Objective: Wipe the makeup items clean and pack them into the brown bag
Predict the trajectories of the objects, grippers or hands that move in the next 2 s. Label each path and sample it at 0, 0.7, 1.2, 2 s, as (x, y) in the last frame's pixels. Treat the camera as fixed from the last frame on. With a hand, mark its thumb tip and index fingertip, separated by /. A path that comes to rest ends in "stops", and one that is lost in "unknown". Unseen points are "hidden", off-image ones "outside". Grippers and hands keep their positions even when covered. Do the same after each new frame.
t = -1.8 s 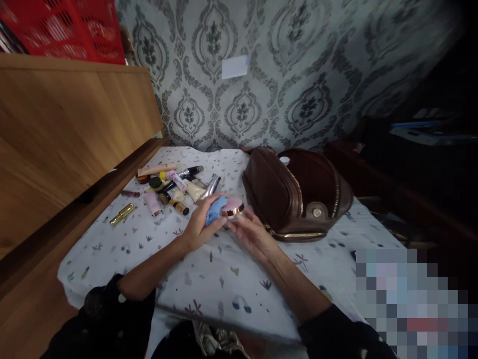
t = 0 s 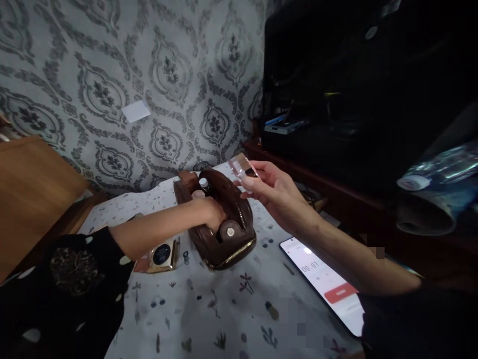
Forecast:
round pink-lidded powder jar: (243, 170) (243, 175) (223, 189) (216, 205)
left hand: (220, 229)/(219, 224) (198, 210)/(200, 203) (196, 210)/(199, 199) (198, 210)/(201, 193)
right hand: (240, 176)/(240, 167) (237, 186)/(239, 169) (222, 204)/(219, 181) (221, 209)/(215, 199)

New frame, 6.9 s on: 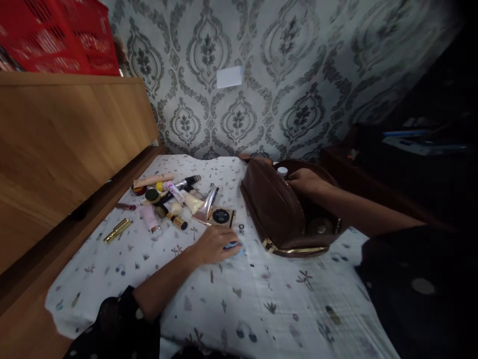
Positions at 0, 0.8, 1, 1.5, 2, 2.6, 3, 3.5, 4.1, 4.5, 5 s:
blue cleaning cloth: (235, 247) (196, 207) (190, 201) (188, 192) (185, 194) (185, 196) (184, 199) (208, 222) (208, 228) (233, 236) (227, 238)
foundation bottle with black cap: (197, 195) (197, 195) (197, 195) (197, 195) (197, 195) (199, 194) (196, 190) (219, 201) (234, 226) (232, 238) (230, 253)
left hand: (242, 246)/(238, 247) (195, 199)/(196, 206) (189, 192)/(189, 193) (194, 193)/(198, 191) (192, 194)/(196, 194) (195, 197)/(197, 192) (195, 192)/(192, 186) (218, 207)/(209, 203) (212, 206)/(209, 208) (238, 244)/(240, 219) (240, 250)/(236, 222)

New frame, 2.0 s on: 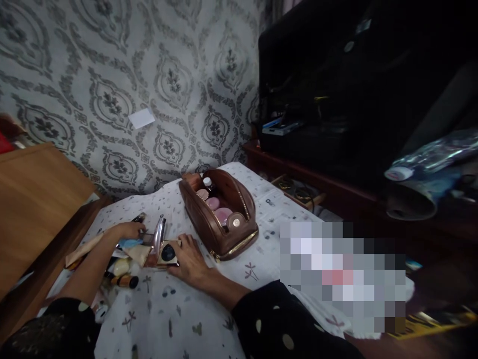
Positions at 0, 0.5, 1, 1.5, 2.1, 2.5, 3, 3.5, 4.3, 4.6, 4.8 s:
blue cleaning cloth: (130, 243) (131, 246) (130, 249) (151, 266) (152, 273) (174, 269) (171, 273) (136, 267) (139, 269) (141, 267) (146, 265)
foundation bottle with black cap: (146, 238) (146, 235) (142, 233) (157, 237) (173, 257) (174, 271) (174, 290) (155, 270) (163, 262) (165, 259) (168, 257)
left hand: (138, 240)/(145, 236) (141, 242)/(145, 234) (139, 236)/(137, 230) (157, 244)/(148, 244) (148, 247)/(149, 249) (180, 274)/(176, 247) (185, 279)/(176, 251) (144, 253)/(139, 258) (142, 252)/(147, 250) (147, 251)/(149, 254) (151, 252)/(152, 256)
right hand: (166, 269)/(167, 247) (166, 268)/(168, 246) (163, 268)/(167, 245) (171, 240)/(173, 231) (176, 241)/(183, 246) (172, 246)/(177, 252) (168, 253)/(173, 245) (152, 289)/(159, 271) (167, 271)/(166, 257) (175, 269)/(170, 248) (178, 265)/(173, 246)

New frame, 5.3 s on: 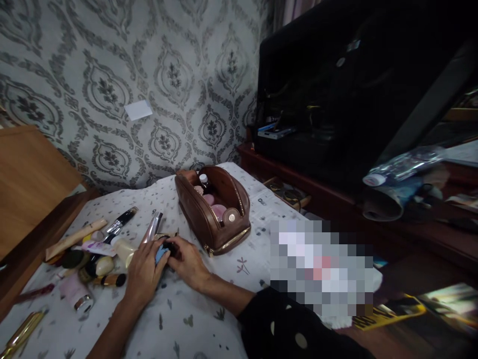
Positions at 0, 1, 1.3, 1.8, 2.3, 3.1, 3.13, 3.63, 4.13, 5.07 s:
blue cleaning cloth: (161, 254) (135, 268) (140, 274) (143, 271) (147, 276) (144, 272) (143, 273) (143, 274) (145, 274) hidden
foundation bottle with black cap: (167, 249) (149, 260) (156, 257) (156, 253) (158, 265) (152, 268) (152, 268) (157, 264) (158, 262) (162, 258)
left hand: (166, 252)/(165, 241) (137, 243)/(140, 256) (142, 244)/(153, 252) (148, 247)/(151, 257) (144, 249)/(152, 250) (140, 245)/(152, 246) (139, 245)/(151, 244) (141, 244)/(151, 247) (148, 247)/(149, 261) unknown
right hand: (167, 259)/(161, 243) (149, 270)/(152, 259) (162, 248)/(164, 243) (156, 259)/(163, 245) (146, 277)/(154, 251) (142, 274)/(151, 273) (142, 275)/(150, 273) (148, 271)/(153, 259) (151, 269)/(154, 258) (158, 249)/(162, 257)

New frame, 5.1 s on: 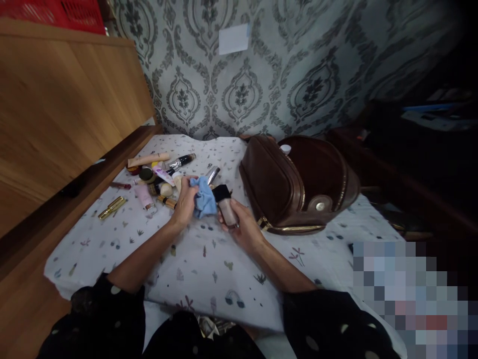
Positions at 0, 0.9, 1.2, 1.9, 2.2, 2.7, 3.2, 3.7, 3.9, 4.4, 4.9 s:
blue cleaning cloth: hidden (215, 203) (217, 208) (217, 209) (211, 204) (209, 199) (216, 202) (196, 205) (196, 206) (204, 210) (224, 211)
foundation bottle with black cap: (226, 207) (228, 208) (231, 209) (234, 210) (232, 211) (227, 206) (229, 202) (214, 209) (215, 214) (224, 202) (231, 194)
right hand: (227, 198)/(223, 207) (227, 199)/(224, 201) (232, 196)/(230, 197) (232, 196)/(226, 202) (231, 199)/(225, 203) (224, 203)/(223, 190) (221, 208)/(228, 188) (213, 218)/(212, 200) (213, 218)/(212, 199) (230, 200)/(225, 196) (234, 195)/(230, 194)

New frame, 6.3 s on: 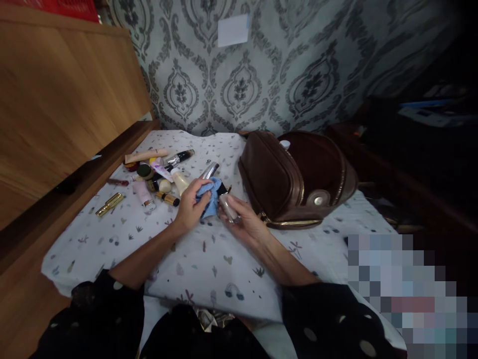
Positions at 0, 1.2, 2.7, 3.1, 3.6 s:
blue cleaning cloth: (210, 196) (225, 233) (232, 205) (234, 216) (232, 214)
foundation bottle with black cap: (227, 204) (239, 192) hidden hidden hidden
left hand: (210, 192)/(214, 184) (244, 211)/(235, 197) (243, 187)/(235, 183) (244, 204)/(240, 200) (244, 199)/(240, 196)
right hand: (226, 196)/(224, 197) (253, 173)/(231, 182) (292, 154)/(283, 152) (289, 150)/(279, 151) (296, 154)/(282, 142)

